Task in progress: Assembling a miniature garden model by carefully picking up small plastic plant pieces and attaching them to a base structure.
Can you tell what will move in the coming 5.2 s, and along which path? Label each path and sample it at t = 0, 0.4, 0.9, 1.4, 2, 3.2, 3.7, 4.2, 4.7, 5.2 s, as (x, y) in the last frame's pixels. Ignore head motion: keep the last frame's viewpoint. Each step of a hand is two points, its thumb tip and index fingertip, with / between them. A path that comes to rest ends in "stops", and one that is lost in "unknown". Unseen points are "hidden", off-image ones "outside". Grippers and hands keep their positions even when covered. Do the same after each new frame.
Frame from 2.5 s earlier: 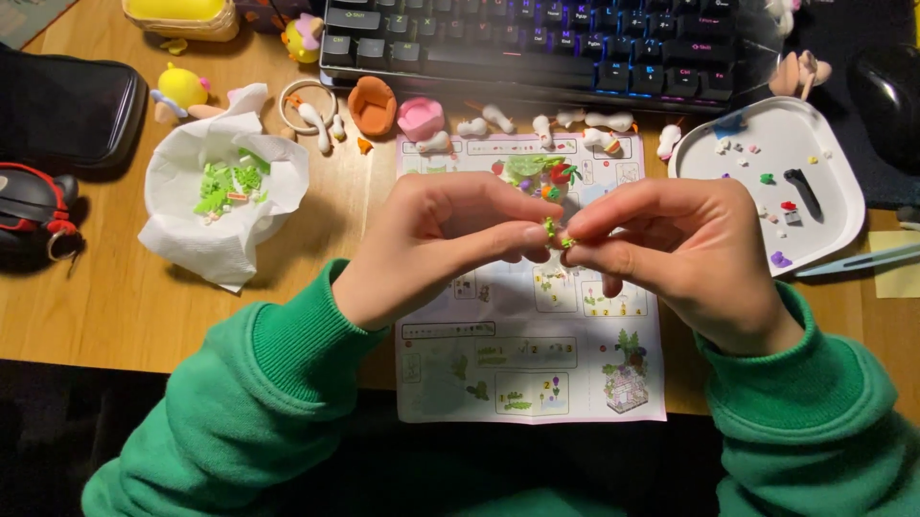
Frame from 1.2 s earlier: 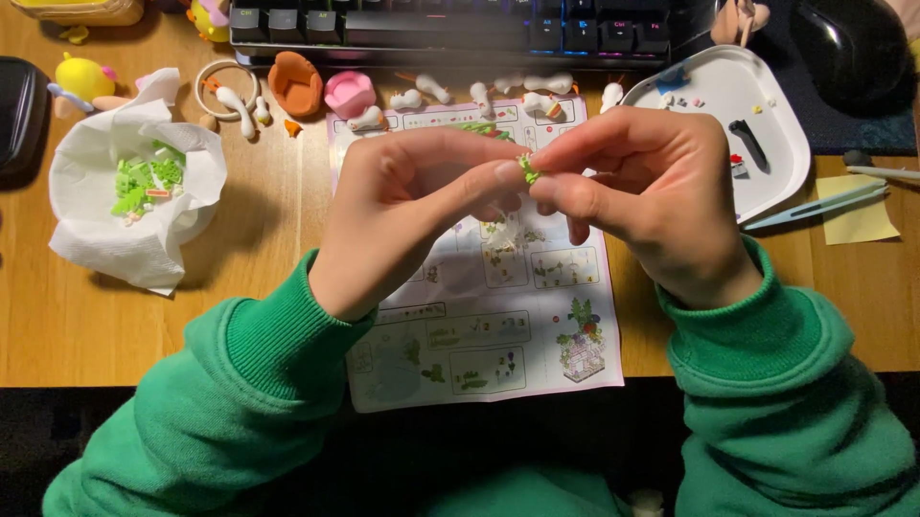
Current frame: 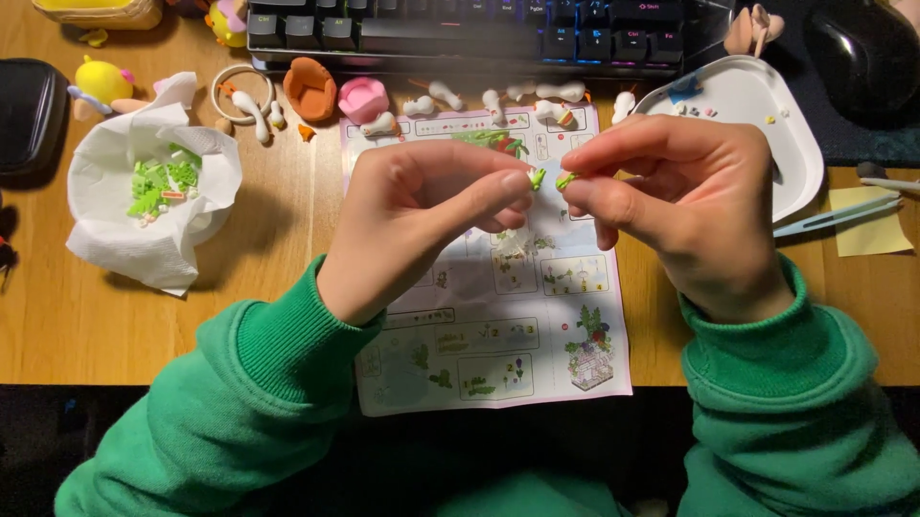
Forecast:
green sprig piece with white flower: (536, 180) (530, 171) (535, 169) (536, 172) (537, 163) (583, 196) (580, 217) (590, 202) (573, 233) hidden
small green leaf piece: (563, 181) (560, 187) (545, 194) (541, 189) (543, 178) (592, 200) (589, 218) (599, 203) (582, 236) hidden
left hand: (526, 182)/(534, 187) (519, 177)/(528, 178) (521, 172)/(530, 174) (516, 175)/(525, 178) (518, 171)/(527, 173) (478, 208)/(492, 168) (432, 241)/(428, 238) (434, 246)/(436, 244) (425, 249)/(430, 242) (435, 252)/(431, 245)
right hand: (567, 191)/(573, 165) (562, 199)/(573, 174) (539, 211)/(560, 192) (541, 207)/(561, 187) (543, 195)/(565, 180) (603, 205)/(595, 186) (598, 227)/(595, 213) (605, 207)/(608, 184) (583, 250)/(581, 221) (519, 215)/(524, 206)

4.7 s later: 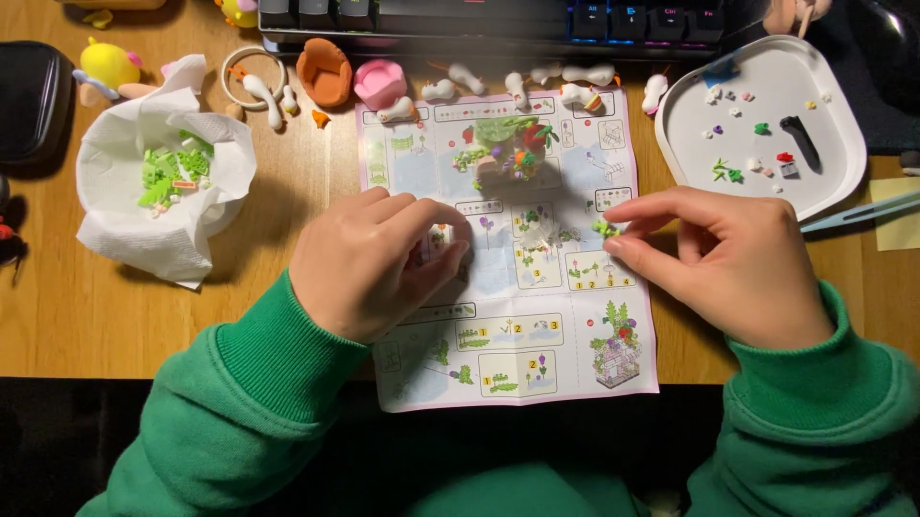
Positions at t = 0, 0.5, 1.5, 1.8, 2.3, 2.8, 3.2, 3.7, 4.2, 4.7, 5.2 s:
tiny clear plastic brick: hidden hidden (553, 242) (642, 152) (577, 80) (582, 141) (623, 153) (572, 112) (528, 111) (532, 117) (518, 120)
left hand: (449, 244)/(454, 237) (459, 248)/(455, 241) (465, 240)/(462, 237) (473, 237)/(467, 234) (573, 90)/(574, 111) (466, 78)/(469, 83) (409, 49)/(406, 49) (474, 110)/(457, 100) (490, 128)/(481, 124) (488, 128)/(483, 124) (490, 129)/(484, 117)
right hand: (614, 246)/(612, 215) (547, 210)/(552, 200) (560, 255)/(565, 234) (638, 166)/(648, 132) (569, 87)/(579, 57) (583, 148)/(585, 138) (634, 154)/(631, 153) (583, 119)/(577, 102) (545, 120)/(526, 104) (555, 117)/(535, 113) (531, 125)/(523, 114)

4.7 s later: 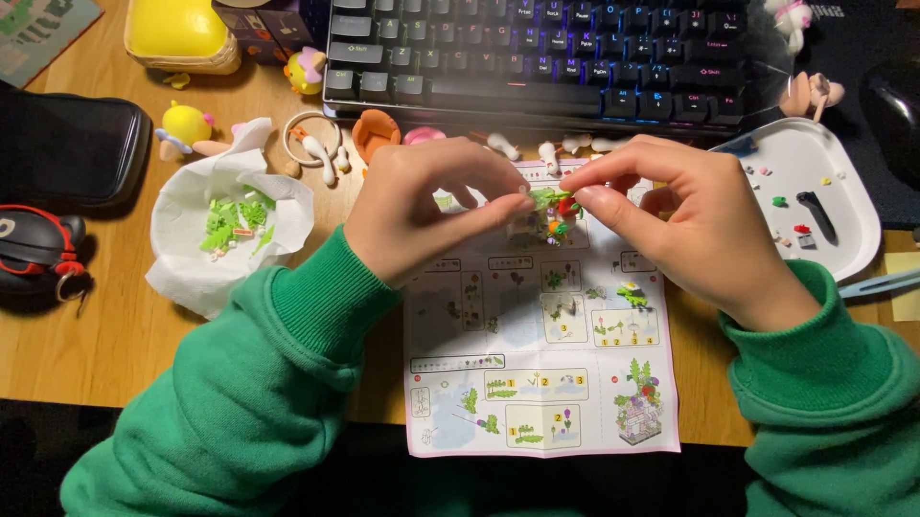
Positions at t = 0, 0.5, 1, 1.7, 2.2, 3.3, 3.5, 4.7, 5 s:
tiny clear plastic brick: (566, 191) (554, 194) (570, 188) (576, 178) (530, 177) (651, 197) (599, 281) (696, 315) (663, 305)
left hand: (530, 206)/(525, 202) (532, 207)/(526, 195) (530, 205)/(525, 197) (525, 186)/(530, 177) (529, 190)/(520, 180) (483, 224)/(459, 223) (472, 264)/(446, 254) (541, 299)/(509, 302) (552, 314)/(517, 305)
right hand: (588, 193)/(569, 187) (566, 199)/(558, 188) (586, 187)/(573, 185) (595, 182)/(577, 176) (540, 180)/(528, 170) (661, 201)/(653, 185) (611, 292)/(602, 283) (703, 319)/(701, 307) (669, 319)/(662, 302)

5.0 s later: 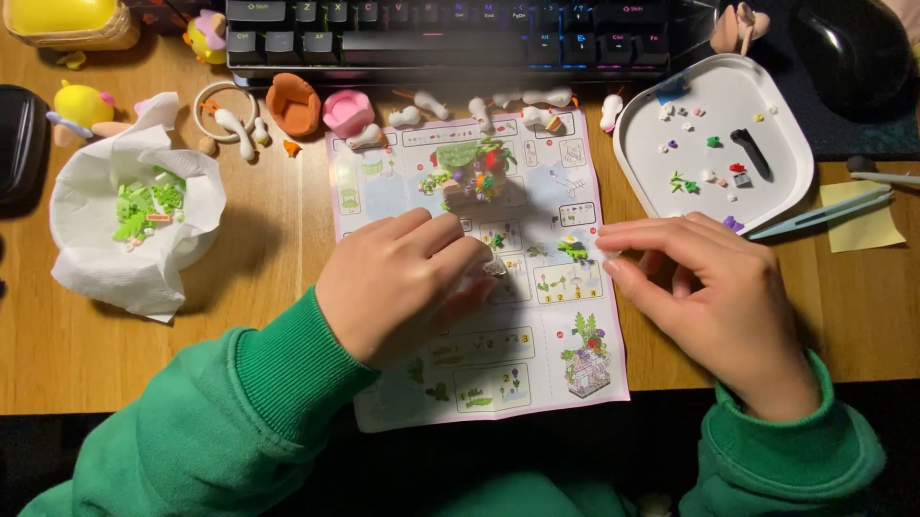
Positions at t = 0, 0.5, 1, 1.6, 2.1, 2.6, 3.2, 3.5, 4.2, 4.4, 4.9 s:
green sprig piece with white flower: (571, 247) (545, 252) (542, 256) stops
small green leaf piece: (578, 254) (553, 263) (549, 268) (541, 274) stops
tiny clear plastic brick: (602, 253) hidden hidden hidden hidden hidden hidden (632, 221) (601, 194) (564, 160) (471, 113)
tiny clear plastic brick: (497, 266) hidden hidden hidden hidden hidden (481, 272) (409, 210) (401, 217) (393, 210) hidden
left hand: (495, 274)/(458, 267) (492, 272)/(489, 259) (488, 272)/(475, 260) (489, 279)/(486, 232) (486, 279)/(484, 238) (489, 281)/(486, 251) (481, 287)/(471, 263) (416, 222)/(411, 214) (403, 220)/(410, 210) (394, 215)/(401, 208) (438, 216)/(477, 209)
right hand: (609, 267)/(601, 250) (593, 296)/(577, 281) (589, 302)/(576, 287) (589, 310)/(579, 291) (593, 306)/(582, 282) (587, 313)/(580, 288) (586, 292)/(581, 272) (633, 235)/(636, 211) (604, 204)/(608, 171) (569, 168)/(571, 137) (475, 124)/(466, 102)

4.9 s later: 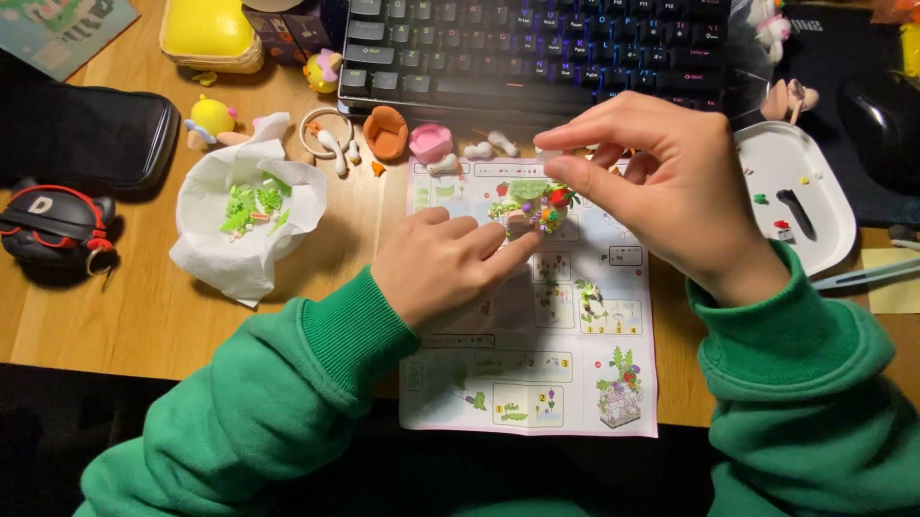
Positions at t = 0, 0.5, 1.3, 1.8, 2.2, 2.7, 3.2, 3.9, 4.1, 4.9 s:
miniature brick garden model: (535, 208) (533, 209) (513, 201) (507, 191) (504, 194) (506, 192) (503, 194) (505, 199) stops
tiny clear plastic brick: (546, 154) (544, 167) (528, 175) (517, 182) (516, 183) (518, 180) (513, 183) stops
left hand: (494, 239)/(533, 236) (514, 239)/(530, 238) (488, 192)/(485, 184) (482, 179)/(478, 175) (474, 176)/(488, 169) (481, 181)/(492, 176) (480, 182)/(494, 177) (482, 186)/(499, 178) (487, 187)/(500, 180) (485, 195)/(492, 194)
right hand: (549, 163)/(543, 145) (553, 173)/(537, 151) (536, 184)/(525, 166) (526, 190)/(524, 173) (526, 194)/(525, 174) (528, 194)/(530, 155) (529, 198)/(516, 172) (528, 193)/(517, 170) (526, 191)/(515, 169) (528, 193)/(514, 176)

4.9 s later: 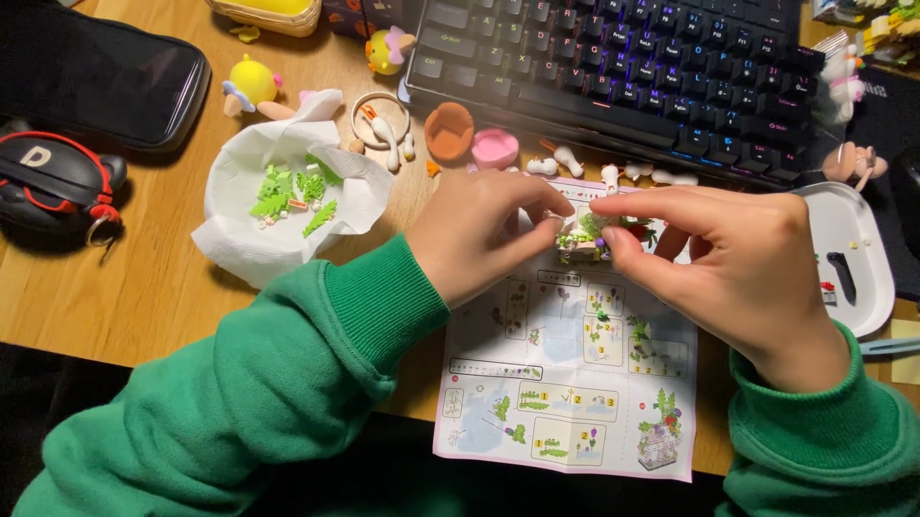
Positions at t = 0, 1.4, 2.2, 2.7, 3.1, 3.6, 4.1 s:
miniature brick garden model: (589, 238) (622, 234) (622, 237) (614, 242) (617, 243) (606, 249) (607, 254)
tiny clear plastic brick: (595, 220) (650, 208) (662, 233) (654, 238) (655, 237) (648, 240) (648, 242)
left hand: (561, 223)/(564, 222) (625, 259)/(621, 225) (616, 257)/(639, 215) (612, 263)/(634, 217) (610, 264)/(636, 215) (599, 270)/(620, 225) (605, 274)/(624, 235)
right hand: (611, 230)/(602, 211) (657, 228)/(657, 194) (668, 252)/(681, 218) (660, 255)/(675, 231) (660, 253)/(671, 231) (654, 256)/(661, 232) (658, 258)/(654, 232)

